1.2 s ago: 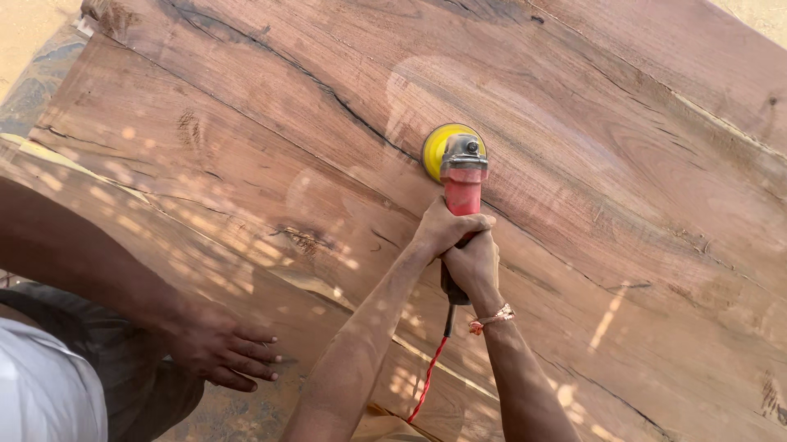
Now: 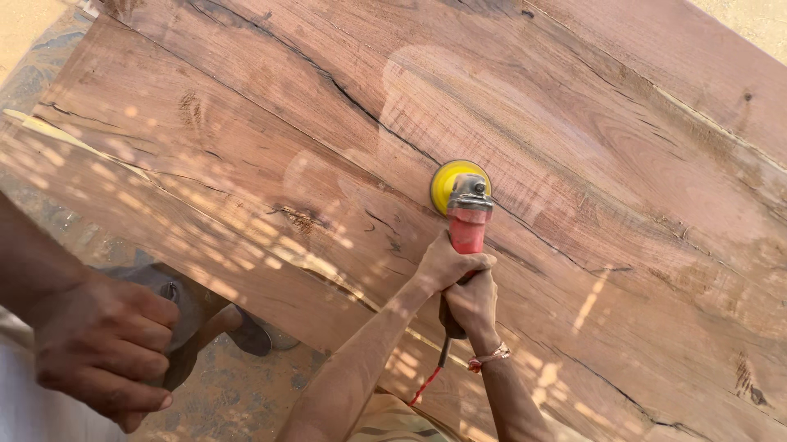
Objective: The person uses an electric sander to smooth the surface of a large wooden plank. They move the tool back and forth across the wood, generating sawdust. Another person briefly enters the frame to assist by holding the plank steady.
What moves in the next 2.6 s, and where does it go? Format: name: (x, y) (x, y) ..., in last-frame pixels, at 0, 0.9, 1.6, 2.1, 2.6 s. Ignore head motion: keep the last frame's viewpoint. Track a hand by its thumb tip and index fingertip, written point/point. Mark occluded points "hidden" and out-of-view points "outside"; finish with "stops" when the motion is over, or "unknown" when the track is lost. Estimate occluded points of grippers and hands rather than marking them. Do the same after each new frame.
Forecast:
red electric sander with yellow disc: (467, 223) (521, 280) (544, 308) (457, 243) (563, 298)
left hand: (489, 261)/(467, 242) (550, 323)/(516, 293) (564, 355)/(537, 323) (490, 274)/(470, 261) (586, 345)/(558, 327)
right hand: (443, 275)/(461, 271) (497, 327)/(516, 323) (509, 349)/(527, 344) (448, 297)/(470, 284) (536, 341)/(546, 339)

